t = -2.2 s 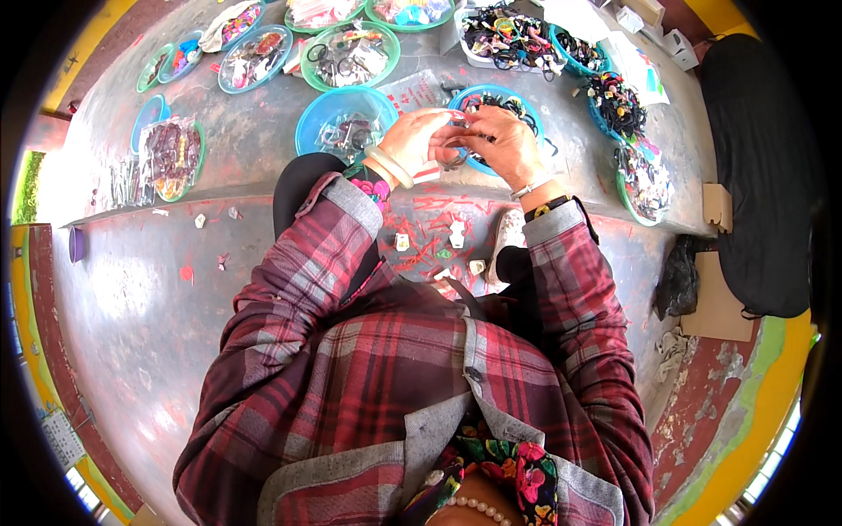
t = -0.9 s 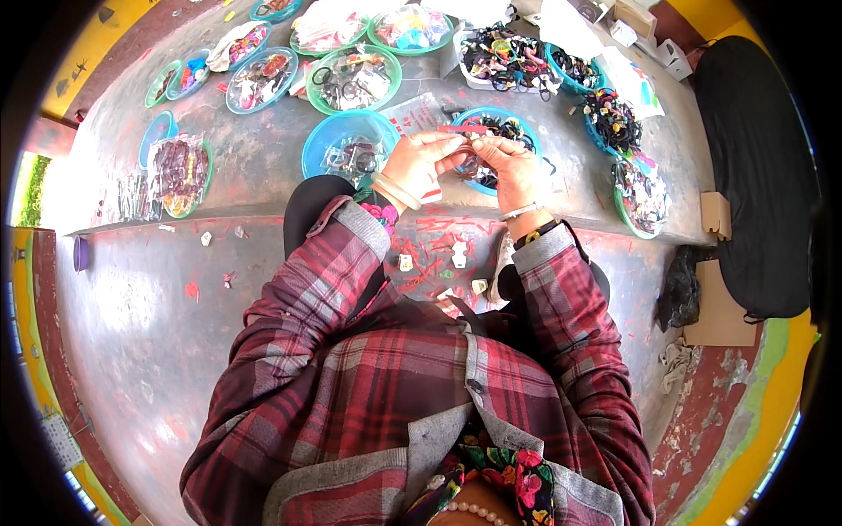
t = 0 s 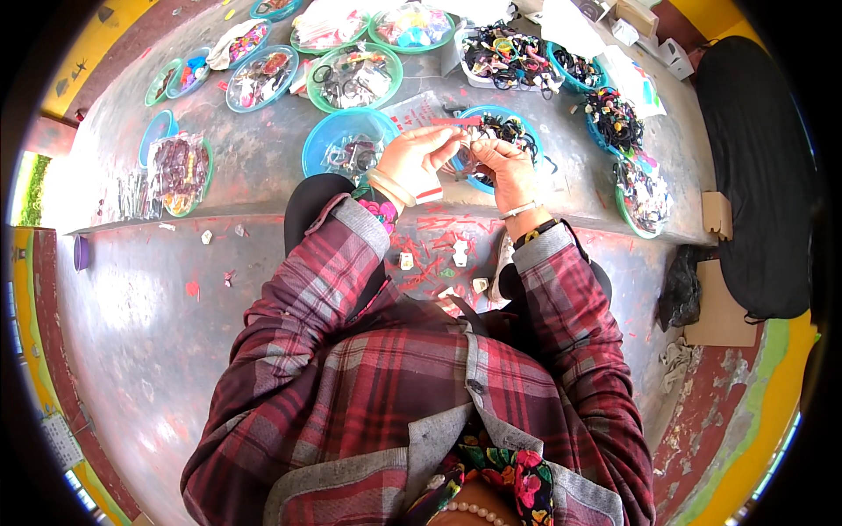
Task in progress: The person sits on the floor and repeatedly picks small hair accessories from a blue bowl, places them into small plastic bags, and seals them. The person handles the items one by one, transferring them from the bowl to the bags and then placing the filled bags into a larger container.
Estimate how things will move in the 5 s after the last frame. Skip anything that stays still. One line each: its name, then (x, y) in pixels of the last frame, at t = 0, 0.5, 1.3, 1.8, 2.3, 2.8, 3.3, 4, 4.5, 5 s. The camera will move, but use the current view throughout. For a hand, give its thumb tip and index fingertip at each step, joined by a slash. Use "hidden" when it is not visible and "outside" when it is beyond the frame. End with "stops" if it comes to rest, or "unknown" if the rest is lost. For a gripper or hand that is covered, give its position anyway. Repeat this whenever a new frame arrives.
small clear plastic bag with a brown hair tie: (462, 153) (461, 152) (463, 167) stops
left hand: (440, 129)/(455, 130) (438, 130)/(454, 130) (462, 161)/(472, 156) (464, 165)/(472, 159) (464, 167)/(473, 159) (462, 163)/(471, 156) (462, 158)/(471, 154) stops
right hand: (478, 145)/(475, 145) (482, 144)/(482, 141) (472, 155)/(474, 152) (475, 160)/(474, 156) (472, 163)/(476, 161) (472, 160)/(474, 154) (480, 153)/(479, 148) stops

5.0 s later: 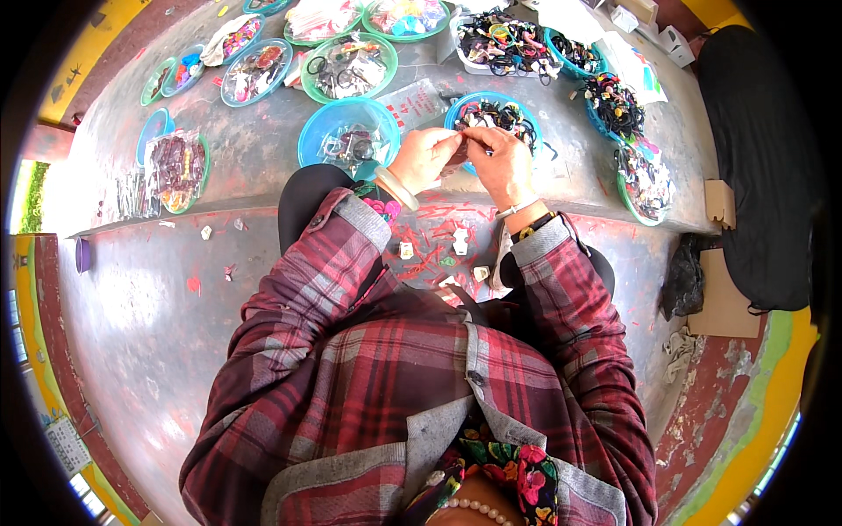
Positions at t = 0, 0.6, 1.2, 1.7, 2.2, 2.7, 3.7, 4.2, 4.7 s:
small clear plastic bag with a brown hair tie: (458, 155) (460, 156) (462, 152) (454, 139) (428, 132) (431, 134) stops
left hand: (459, 140)/(462, 141) (458, 154)/(469, 147) (459, 149)/(468, 144) (439, 119)/(456, 123) (409, 106)/(426, 107) (416, 108)/(433, 110) stops
right hand: (474, 140)/(470, 134) (470, 145)/(475, 147) (476, 139)/(474, 136) (513, 122)/(510, 120) (489, 162)/(483, 159) (465, 193)/(457, 190) (462, 210)/(440, 207) (495, 152)/(464, 156) (445, 204)/(432, 202)

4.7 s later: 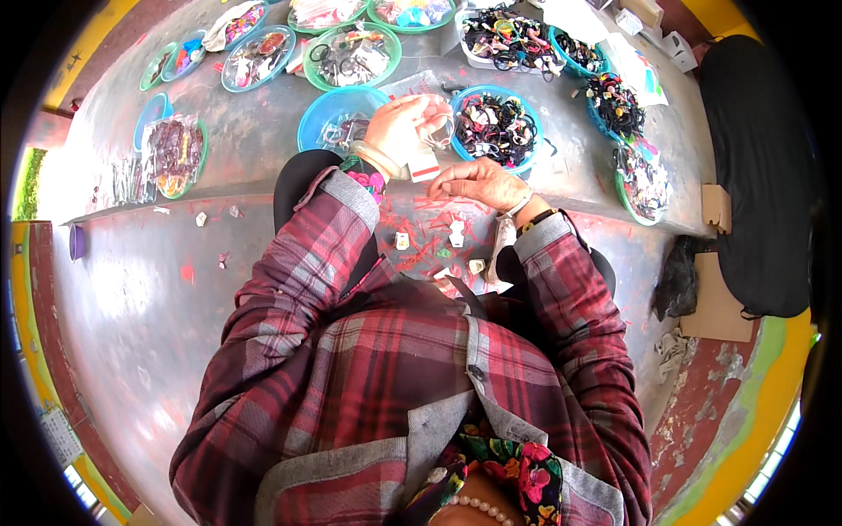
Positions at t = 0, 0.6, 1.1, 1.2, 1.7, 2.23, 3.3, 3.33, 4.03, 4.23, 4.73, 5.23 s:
small clear plastic bag with a brown hair tie: (435, 125) (458, 141) (463, 144) (463, 144) (464, 146) (463, 149) (462, 150) (462, 150) (469, 150) (469, 148) (467, 156) (475, 154)
left hand: (420, 97)/(436, 101) (437, 109)/(456, 113) (448, 115)/(462, 119) (452, 119)/(462, 122) (451, 122)/(460, 124) (450, 122)/(462, 128) (452, 124)/(461, 132) (451, 124)/(460, 131) (460, 126)/(466, 131) (456, 121)/(466, 130) (465, 132)/(467, 139) (458, 134)/(458, 142)
right hand: (444, 193)/(431, 191) (473, 134)/(475, 128) (482, 128)/(484, 130) (482, 128)/(483, 130) (481, 130)/(478, 128) (483, 133)/(476, 124) (485, 130)/(477, 122) (487, 128)/(479, 118) (477, 133)/(476, 132) (485, 127)/(480, 129) (476, 134)/(473, 131) (486, 127)/(483, 128)

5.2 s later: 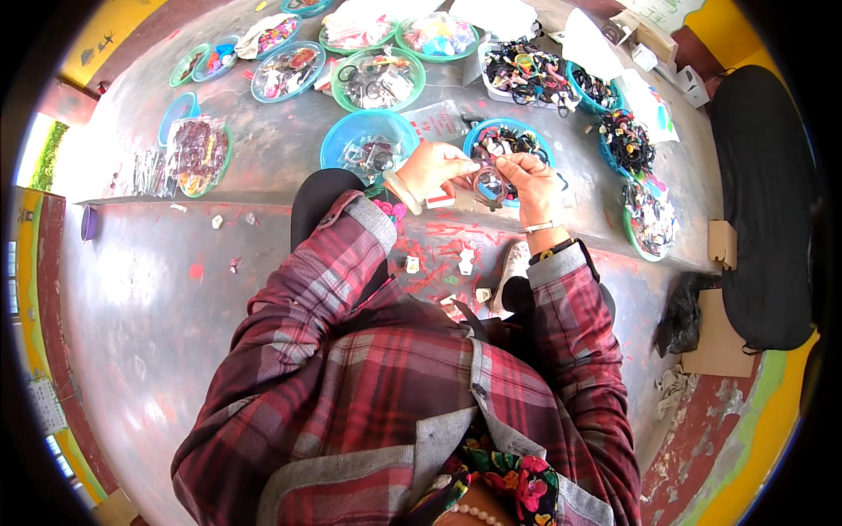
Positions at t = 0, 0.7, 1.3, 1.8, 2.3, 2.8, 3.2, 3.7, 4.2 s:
small clear plastic bag with a brown hair tie: (489, 184) (424, 179) (388, 164) (381, 155) stops
stack of small plastic bags with red strips: (439, 195) (439, 195) (439, 195) (439, 195) (439, 195) (459, 155) (459, 152) (600, 141) (512, 179)
left hand: (474, 164)/(474, 171) (417, 163)/(420, 165) (393, 175)/(396, 178) (429, 200)/(427, 201) (421, 201)/(421, 204) (442, 185)/(417, 182) (435, 179)/(421, 180) (471, 168)/(474, 162) (469, 184)/(477, 184)
right hand: (502, 159)/(499, 159) (508, 152)/(497, 154) (508, 153)/(496, 156) (525, 149)/(511, 153) (521, 149)/(507, 153) (512, 155)/(500, 159) (501, 155)/(490, 160) (508, 148)/(506, 150) (485, 174)/(485, 178)

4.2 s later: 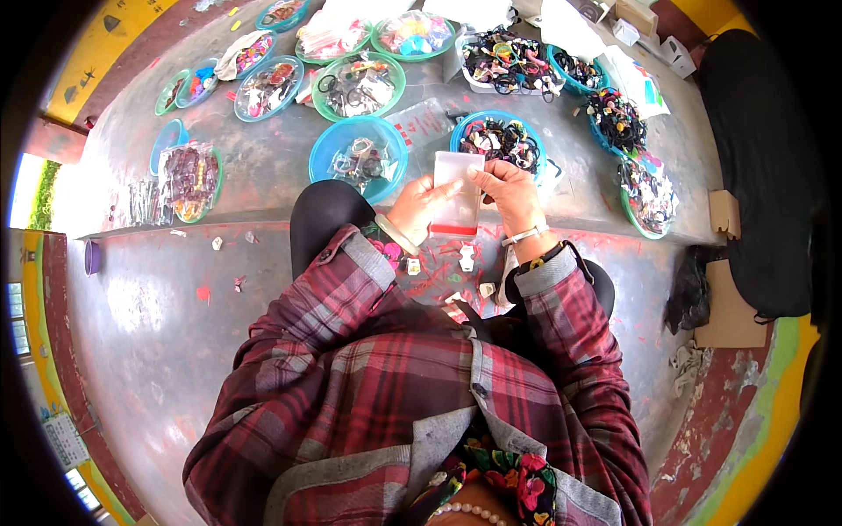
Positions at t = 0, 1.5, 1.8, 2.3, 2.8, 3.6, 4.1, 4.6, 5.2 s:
stack of small plastic bags with red strips: (457, 193) (453, 198) (454, 200) (449, 199) (446, 197) (450, 201) (456, 222) (435, 208) (432, 165)
empty clear plastic bag with a red strip: hidden hidden hidden hidden hidden (463, 193) (470, 196) (497, 162) (489, 155)
left hand: (456, 183)/(464, 182) (461, 189)/(469, 186) (463, 191)/(469, 189) (457, 188)/(466, 184) (460, 186)/(466, 185) (464, 202)/(472, 190) (464, 215)/(476, 192) (429, 208)/(430, 198) (429, 185)/(426, 184)
right hand: (471, 171)/(472, 174) (469, 180)/(468, 165) (474, 175)/(477, 160) (468, 185)/(463, 173) (468, 175)/(466, 172) (482, 164)/(482, 160) (493, 155)/(494, 154) (525, 138)/(522, 140) (518, 143)/(512, 145)

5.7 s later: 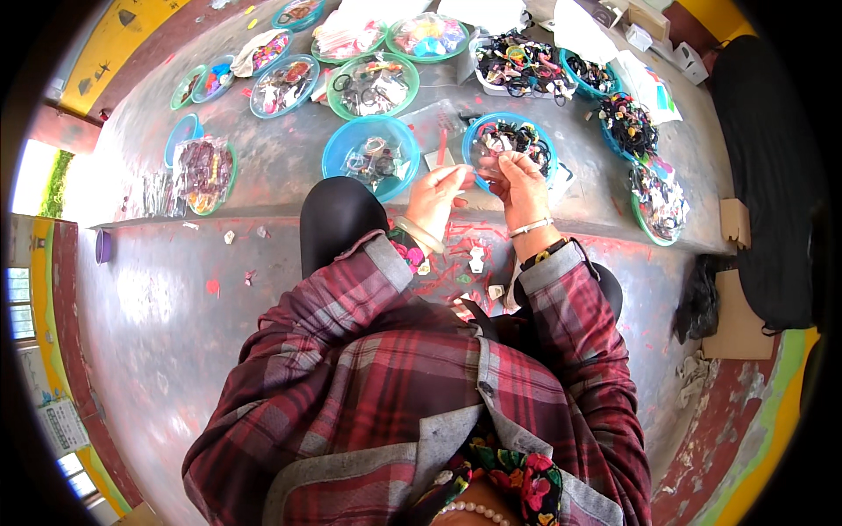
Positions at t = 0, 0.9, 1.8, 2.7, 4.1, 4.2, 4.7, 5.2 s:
empty clear plastic bag with a red strip: (472, 155) (464, 174) (469, 166) (468, 165) (468, 159) (468, 158) (472, 152) (465, 158)
left hand: (461, 172)/(468, 168) (451, 162)/(462, 167) (454, 169)/(461, 173) (458, 171)/(464, 172) (453, 162)/(451, 159) (450, 162)/(446, 161) (454, 163)/(450, 146) (457, 170)/(466, 168)
right hand: (504, 155)/(501, 157) (482, 168)/(477, 173) (482, 171)/(479, 174) (477, 180)/(480, 181) (477, 178)/(479, 181) (477, 175)/(482, 180) (476, 176)/(478, 180) (475, 182)/(471, 180)

